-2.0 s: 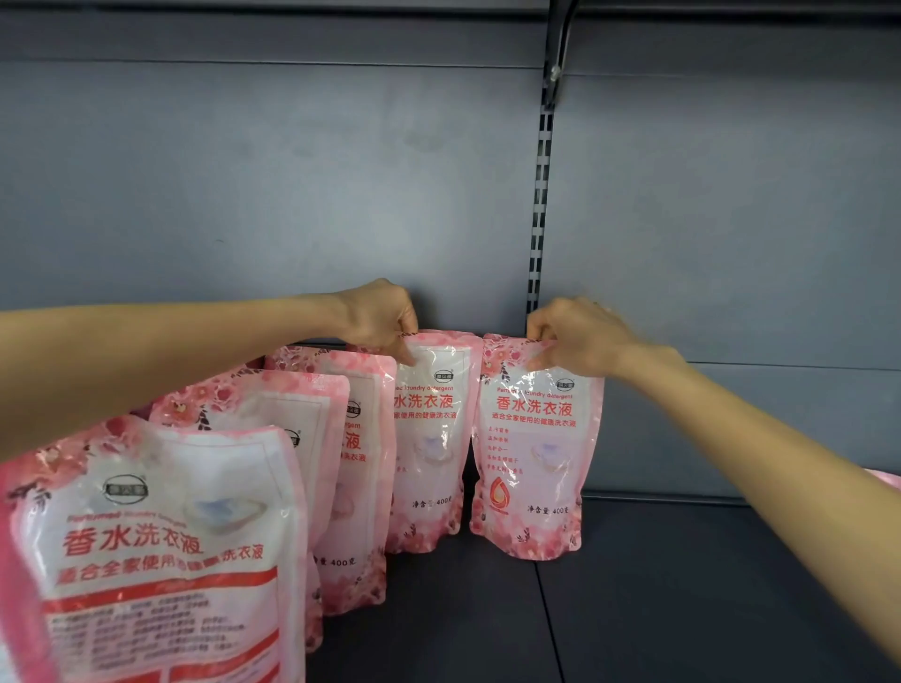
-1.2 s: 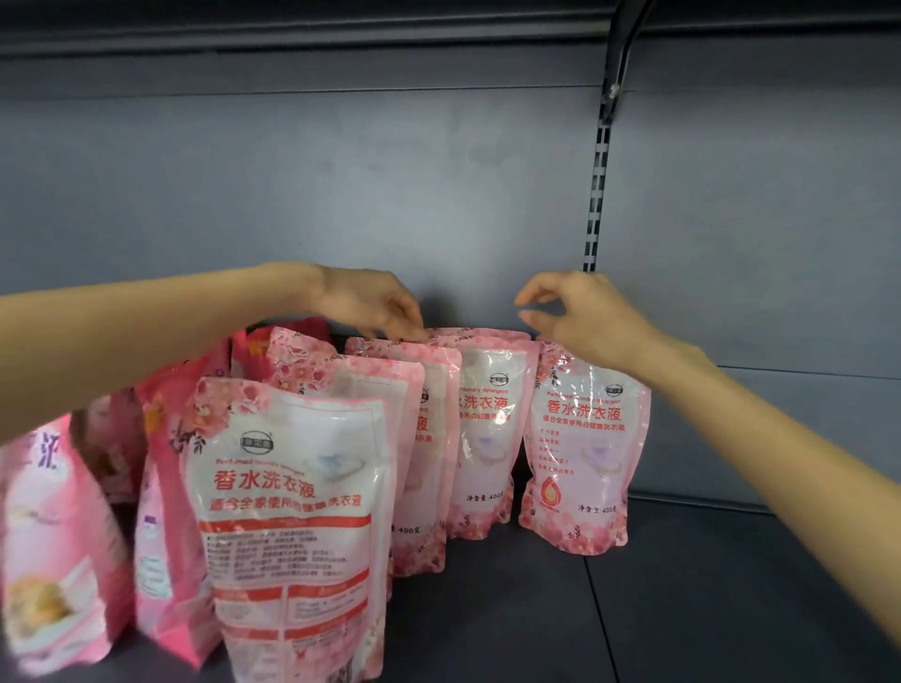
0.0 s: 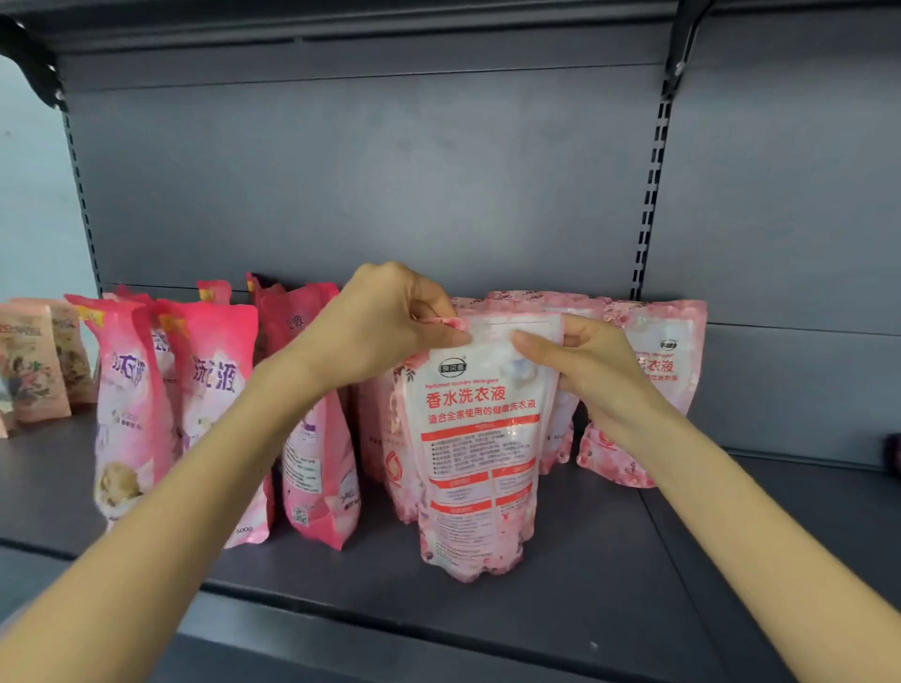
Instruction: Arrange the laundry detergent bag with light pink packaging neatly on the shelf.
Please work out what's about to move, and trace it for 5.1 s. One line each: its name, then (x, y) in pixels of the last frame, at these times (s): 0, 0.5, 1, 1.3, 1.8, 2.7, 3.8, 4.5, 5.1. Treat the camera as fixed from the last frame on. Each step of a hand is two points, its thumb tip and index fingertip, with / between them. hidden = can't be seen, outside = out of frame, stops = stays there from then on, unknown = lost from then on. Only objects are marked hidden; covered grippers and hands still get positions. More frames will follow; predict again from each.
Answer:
light pink detergent pouch: (476, 444) (544, 452) (575, 466) (637, 442) (634, 440) (635, 413) (668, 416) stops
light pink detergent pouch: (401, 437) (401, 437) (401, 437) (401, 437) (401, 437) (438, 412) (460, 414) (515, 424) (553, 430)
left hand: (475, 338)/(462, 335) (499, 363)/(580, 318) (591, 337)/(589, 346) (635, 334)/(624, 332) (633, 337)/(618, 331) (442, 318)/(448, 310) (470, 325)/(475, 328) (528, 331)/(526, 328) (527, 326)/(527, 324)
right hand: (509, 343)/(507, 337) (562, 335)/(531, 331) (598, 335)/(585, 314) (722, 279)/(639, 327) (657, 353)/(658, 357) (622, 338)/(621, 327) (658, 329)/(658, 326) (602, 294)/(587, 285) (571, 347)/(572, 334)

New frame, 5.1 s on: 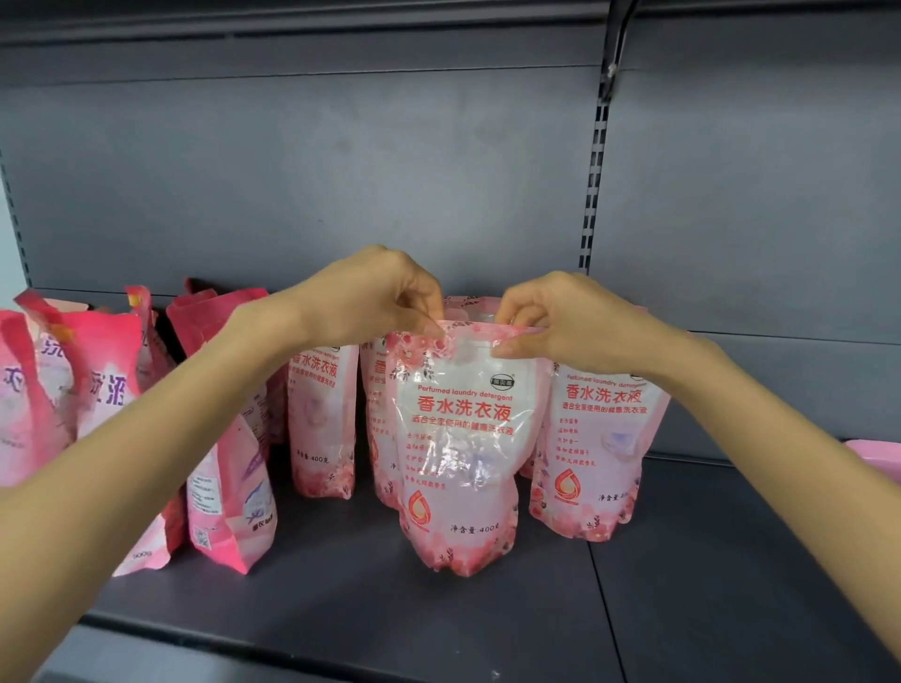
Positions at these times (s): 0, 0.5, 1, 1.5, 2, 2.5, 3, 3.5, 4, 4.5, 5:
light pink detergent pouch: (465, 444) (468, 446) (464, 447) (455, 442) (447, 417) (444, 406) (470, 313) stops
light pink detergent pouch: (379, 415) (379, 415) (381, 407) (368, 407) (355, 427) (353, 430) (373, 414) (413, 421) (443, 432) (445, 437) (455, 434)
left hand: (443, 334)/(443, 332) (403, 313)/(411, 297) (388, 331)/(384, 317) (339, 328)/(329, 309) (335, 319)/(331, 317) (340, 330)/(335, 321) (368, 329)/(351, 311) (424, 319)/(424, 310) (449, 333)/(445, 321) (456, 340)/(452, 328) (423, 329)/(424, 322)
right hand: (484, 356)/(488, 343) (475, 362)/(476, 340) (469, 365)/(478, 339) (465, 357)/(468, 329) (457, 336)/(463, 313) (459, 342)/(469, 325) (443, 282)/(453, 291) (448, 332)/(456, 331) (478, 343)/(494, 349) (478, 342)/(491, 330) (478, 338)/(493, 330)

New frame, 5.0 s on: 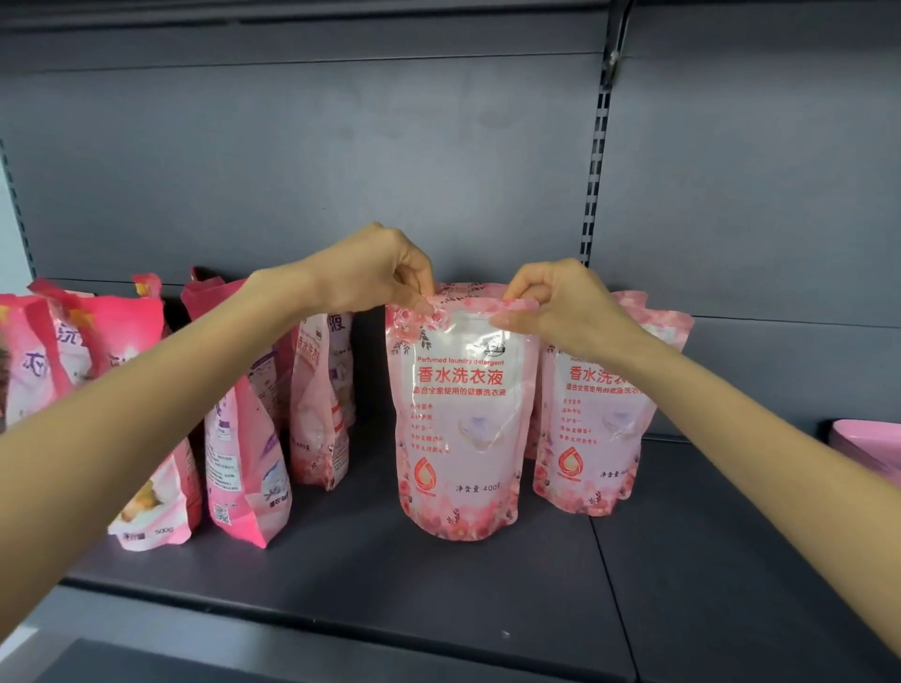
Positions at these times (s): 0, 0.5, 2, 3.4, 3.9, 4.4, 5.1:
light pink detergent pouch: (317, 401) (317, 401) (293, 375) (372, 363) (488, 383) (606, 430) (617, 439)
left hand: (432, 313)/(432, 307) (438, 319)/(437, 312) (307, 305)/(322, 297) (366, 248)/(363, 243) (490, 232)/(485, 235) (597, 300)/(600, 301) (597, 324)/(600, 298)
right hand: (485, 321)/(500, 313) (493, 330)/(504, 316) (311, 299)/(327, 307) (420, 254)/(430, 262) (564, 255)/(567, 259) (665, 328)/(669, 336) (680, 351)/(682, 328)

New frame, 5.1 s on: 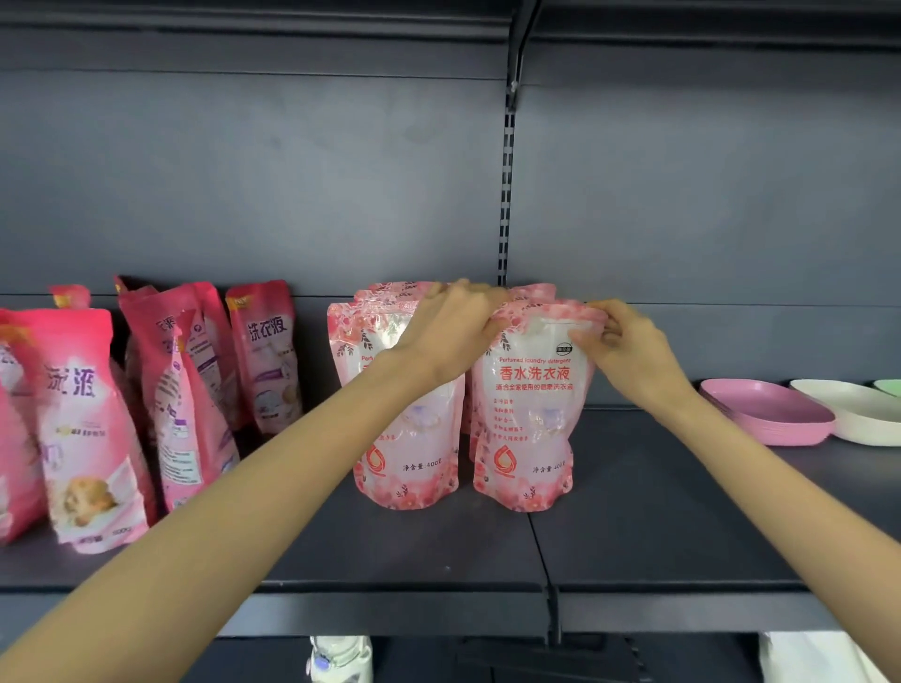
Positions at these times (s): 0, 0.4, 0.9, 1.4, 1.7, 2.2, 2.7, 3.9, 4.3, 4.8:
hot pink detergent pouch: (266, 356) (266, 356) (266, 356) (266, 356) (266, 356) (266, 356) (266, 356) (304, 325) (312, 324) (304, 321)
hot pink detergent pouch: (190, 338) (190, 338) (190, 338) (190, 338) (190, 338) (190, 338) (190, 338) (214, 312) (216, 314) (208, 312)
left hand: (507, 312)/(510, 291) (428, 365)/(409, 305) (195, 281)/(186, 222) outside/(15, 242) outside outside/(61, 213) (89, 248)/(169, 241) (195, 300)/(203, 303) (198, 301)/(194, 304) (205, 301)/(182, 294)
right hand: (572, 331)/(575, 312) (523, 343)/(542, 277) (396, 297)/(415, 241) (284, 307)/(306, 261) (179, 301)/(239, 260) (212, 286)/(226, 244) (260, 270)/(251, 230) (319, 299)/(331, 292) (331, 296)/(337, 293) (219, 308)/(229, 318)

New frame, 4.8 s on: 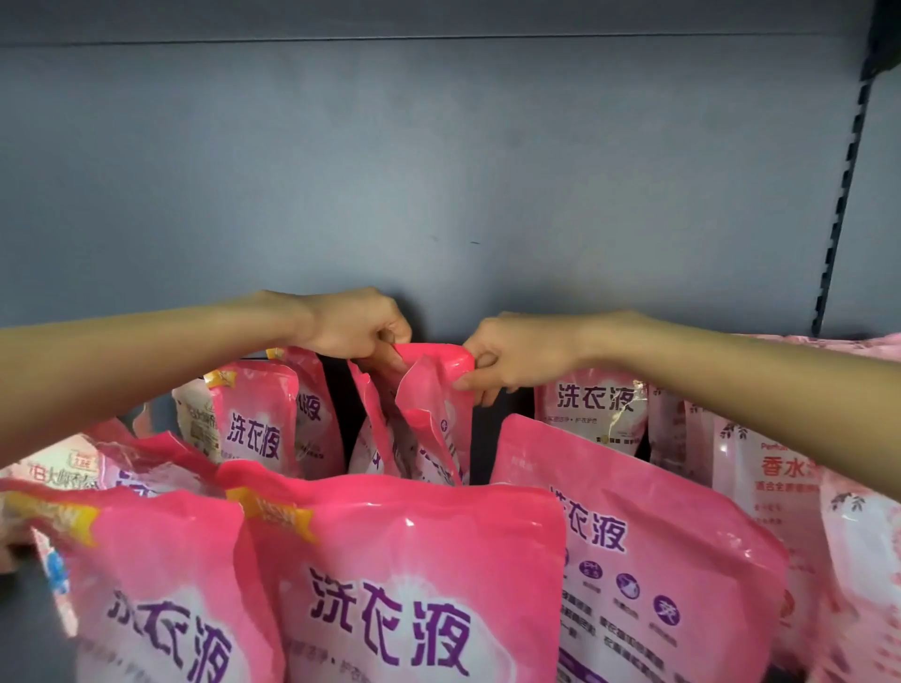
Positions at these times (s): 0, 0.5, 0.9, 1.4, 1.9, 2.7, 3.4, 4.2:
hot pink detergent pouch: (591, 408) (591, 408) (589, 400) (585, 402) (564, 401) (538, 342) stops
hot pink detergent pouch: (443, 394) (449, 394) (452, 396) (455, 396) (453, 399) (458, 352) stops
hot pink detergent pouch: (425, 437) (425, 437) (425, 437) (425, 437) (425, 437) (425, 437) (439, 429) (533, 407)
hot pink detergent pouch: (372, 434) (372, 434) (372, 434) (372, 434) (372, 434) (372, 434) (339, 432) (358, 434)
left hand: (404, 368)/(378, 359) (432, 337)/(409, 337) (424, 357)/(409, 359) (445, 349)/(442, 345) (444, 351)/(442, 348) (345, 383)/(383, 375) (366, 379)/(377, 378) (384, 401)/(389, 404)
right hand: (450, 384)/(462, 399) (483, 348)/(490, 345) (538, 349)/(557, 343) (560, 356)/(586, 342) (538, 359)/(562, 349) (395, 327)/(442, 359) (430, 403)/(441, 419) (526, 363)/(535, 365)

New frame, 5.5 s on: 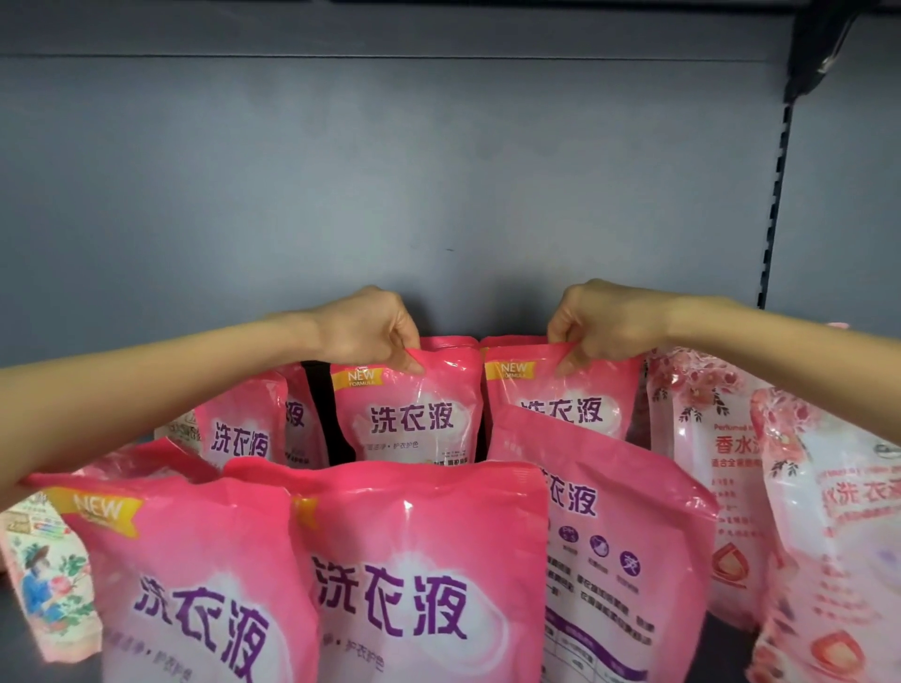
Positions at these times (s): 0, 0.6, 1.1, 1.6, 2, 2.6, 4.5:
hot pink detergent pouch: (563, 408) (563, 409) (567, 403) (593, 403) stops
hot pink detergent pouch: (410, 415) (412, 420) (421, 421) (446, 417) stops
hot pink detergent pouch with baby picture: (415, 591) (415, 591) (415, 591) (415, 591) (415, 591) (430, 671) (415, 513)
hot pink detergent pouch: (612, 556) (612, 556) (612, 556) (612, 556) (612, 556) outside (650, 566)
left hand: (429, 372)/(423, 372) (429, 370)/(427, 375) (434, 381)/(437, 385) (382, 337)/(385, 306) (359, 348)/(383, 311) (402, 510)/(390, 509) (414, 392)/(371, 396)
right hand: (550, 377)/(557, 371) (554, 381)/(560, 373) (552, 392)/(548, 382) (524, 335)/(487, 299) (560, 289)/(497, 265) (536, 471)/(552, 432) (639, 386)/(584, 405)

